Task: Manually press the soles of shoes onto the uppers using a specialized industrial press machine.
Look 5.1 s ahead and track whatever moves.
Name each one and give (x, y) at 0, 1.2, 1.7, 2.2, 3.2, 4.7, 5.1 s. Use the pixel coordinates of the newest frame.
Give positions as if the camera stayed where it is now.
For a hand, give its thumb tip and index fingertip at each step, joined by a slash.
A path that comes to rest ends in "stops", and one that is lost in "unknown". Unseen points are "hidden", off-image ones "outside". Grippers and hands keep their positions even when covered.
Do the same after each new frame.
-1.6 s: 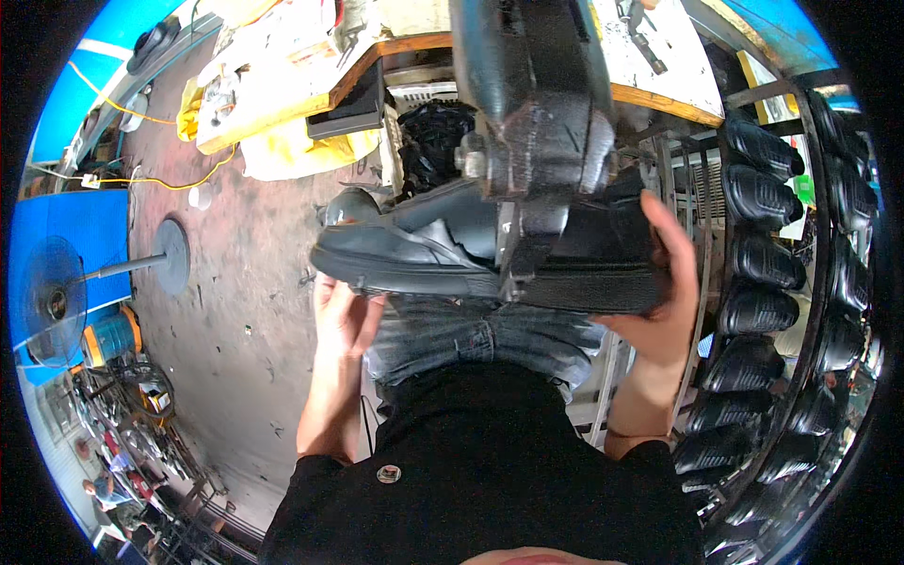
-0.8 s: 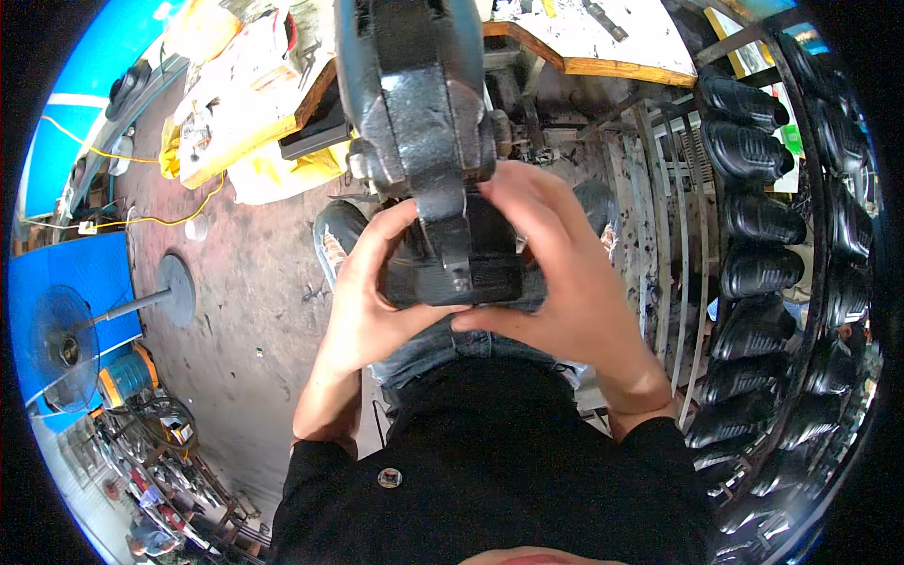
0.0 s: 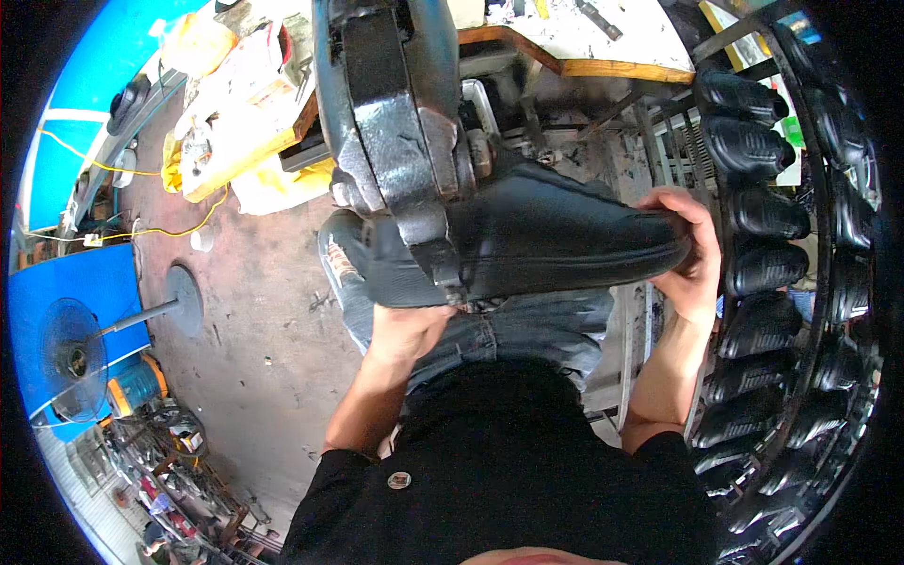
black leather shoe: (523, 237) (535, 245) (488, 251) (490, 239) (533, 259) (535, 265) (526, 265)
left hand: (445, 301)/(432, 245) (441, 306)/(438, 262) (386, 311)/(379, 264) (398, 276)/(337, 241) (493, 312)/(500, 267) (452, 266)/(495, 261) (463, 285)/(487, 260)
right hand: (633, 280)/(660, 201) (637, 294)/(675, 224) (587, 286)/(616, 207) (517, 278)/(519, 214) (573, 190)/(574, 153) (608, 193)/(600, 168) (595, 200)/(587, 173)

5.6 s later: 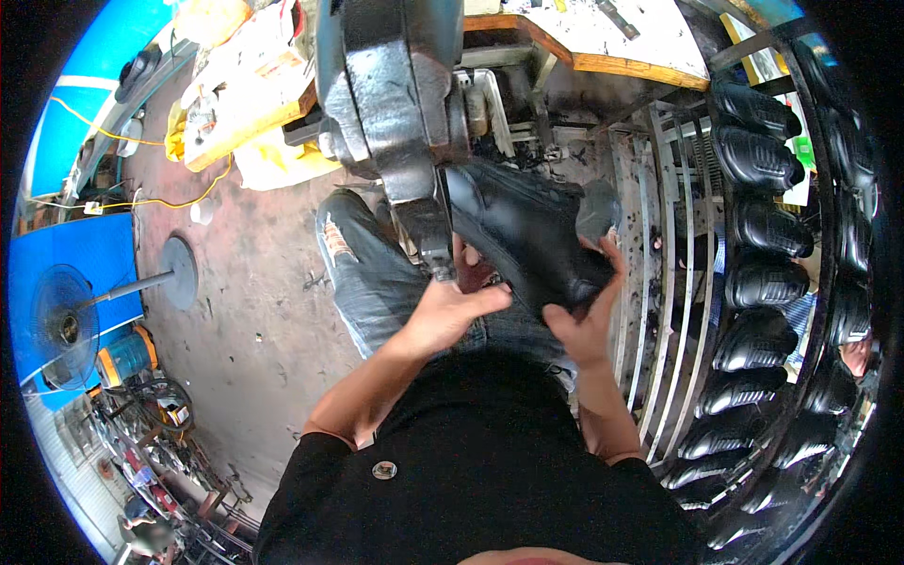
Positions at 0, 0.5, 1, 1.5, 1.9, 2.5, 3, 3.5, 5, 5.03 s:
black leather shoe: (523, 233) (581, 236) (586, 226) (489, 236) hidden hidden hidden hidden hidden hidden
black leather shoe: hidden hidden hidden hidden hidden hidden (570, 242) (583, 232) (442, 233) (448, 234)
left hand: (506, 293)/(490, 238) (488, 288)/(454, 192) (460, 280)/(430, 200) (473, 275)/(445, 207) (496, 275)/(512, 256) (498, 296)/(516, 275) (449, 282)/(440, 185) (482, 317)/(440, 187) (415, 299)/(359, 186) (427, 293)/(382, 186)
right hand: (548, 312)/(605, 237) (702, 287)/(712, 186) (705, 318)/(735, 170) (522, 302)/(550, 201) unknown

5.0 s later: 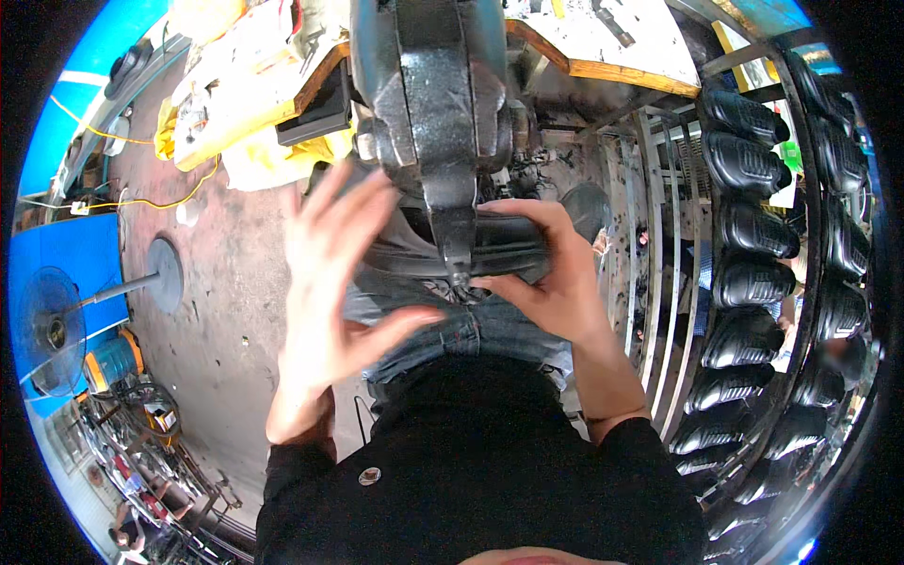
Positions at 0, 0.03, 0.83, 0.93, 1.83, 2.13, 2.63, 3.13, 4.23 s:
black leather shoe: (445, 243) (452, 243) (487, 242) (486, 247) (528, 236) (451, 244) (463, 255) (468, 243) (502, 244)
left hand: (421, 309)/(366, 196) (432, 304)/(389, 196) (456, 303)/(440, 210) (453, 307)/(436, 215) (378, 276)/(373, 219) (313, 279)/(292, 230) (439, 302)/(436, 206) (455, 318)/(411, 221) (469, 310)/(431, 234)
right hand: (485, 282)/(504, 206) (483, 282)/(501, 207) (487, 295)/(514, 200) (501, 298)/(518, 202) (614, 296)/(651, 175) (540, 303)/(569, 183) (484, 304)/(486, 188) (490, 309)/(522, 215) (557, 301)/(564, 224)

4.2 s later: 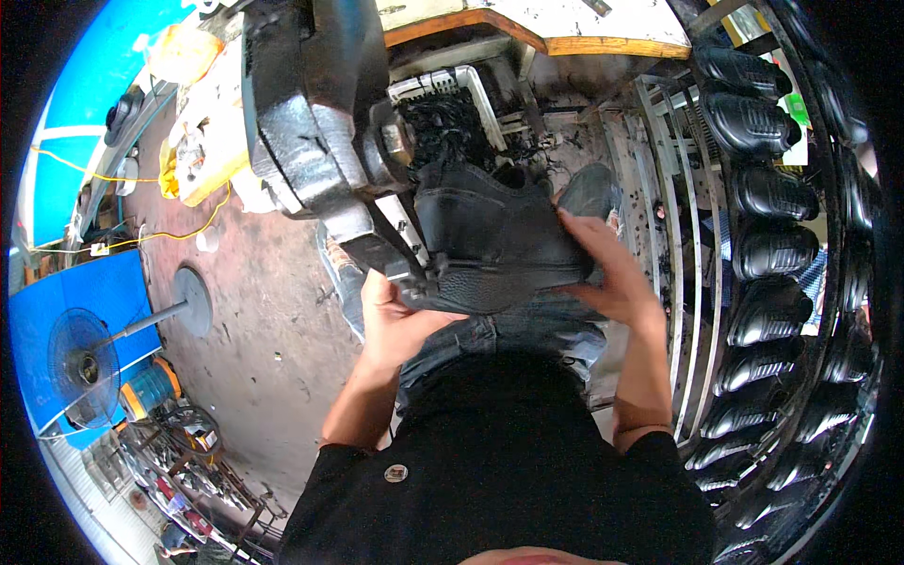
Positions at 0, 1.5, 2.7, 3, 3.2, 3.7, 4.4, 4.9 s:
black leather shoe: hidden hidden (522, 235) (554, 219) (547, 221) (468, 229) (436, 248) (454, 240)
left hand: (468, 311)/(420, 239) (492, 276)/(505, 250) (456, 309)/(399, 207) (504, 316)/(430, 174) (482, 311)/(409, 180) (359, 302)/(323, 213) (434, 300)/(380, 207) (432, 298)/(406, 231)

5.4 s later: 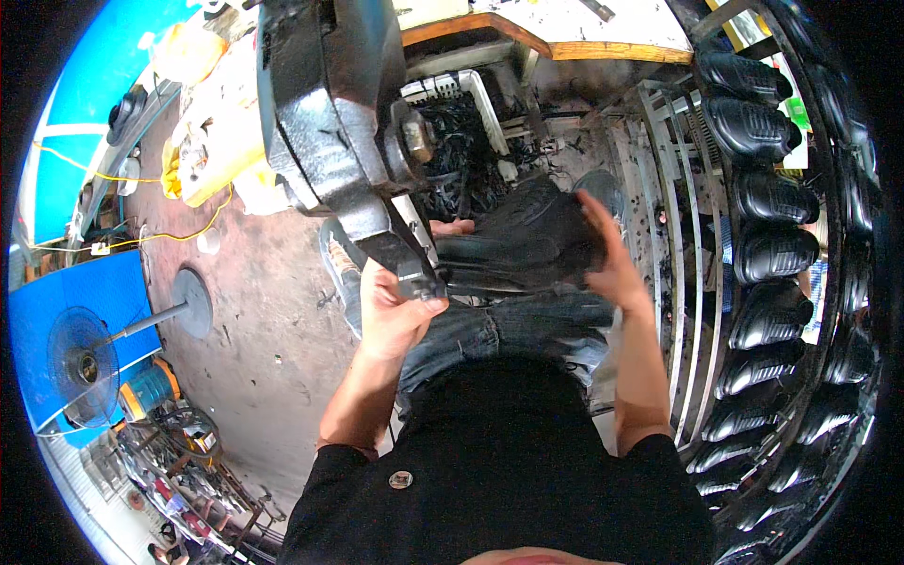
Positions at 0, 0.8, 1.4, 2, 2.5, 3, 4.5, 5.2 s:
black leather shoe: (516, 243) (526, 229) (380, 257) (449, 259) (500, 245) (469, 244) (485, 252) (467, 253)
left hand: (447, 309)/(431, 229) (390, 296)/(383, 244) (281, 313)/(219, 276) (453, 318)/(392, 211) (467, 321)/(395, 217) (322, 288)/(364, 238) (410, 301)/(400, 223) (404, 301)/(399, 251)
right hand: (568, 283)/(583, 194) (629, 303)/(677, 144) (479, 310)/(481, 183) (484, 321)/(495, 183) (595, 298)/(608, 226) (571, 289)/(581, 179) (529, 295)/(536, 224) (491, 275)/(496, 265)

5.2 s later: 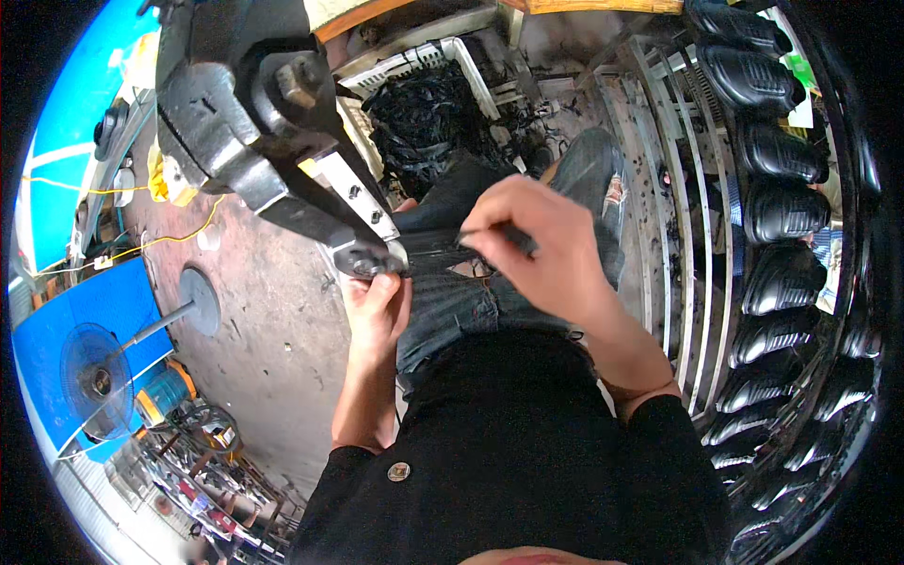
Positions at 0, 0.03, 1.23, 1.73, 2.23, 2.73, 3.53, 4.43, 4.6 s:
black leather shoe: (452, 219) (452, 219) (448, 232) (508, 202) (551, 178) (511, 182) (500, 234) (546, 210) (598, 207)
left hand: (387, 274)/(382, 222) (388, 274)/(383, 224) (385, 263)/(386, 235) (394, 270)/(400, 186) (403, 273)/(414, 172) (346, 223)/(394, 186) (425, 207)/(527, 208) (492, 182)/(534, 168) (495, 132)/(571, 128)
right hand: (476, 239)/(479, 228) (478, 233)/(481, 222) (464, 225)/(462, 213) (611, 197)/(595, 162) (653, 254)/(704, 112) (568, 248)/(656, 136) (589, 280)/(597, 218) (600, 216)/(646, 144) (666, 225)/(727, 158)

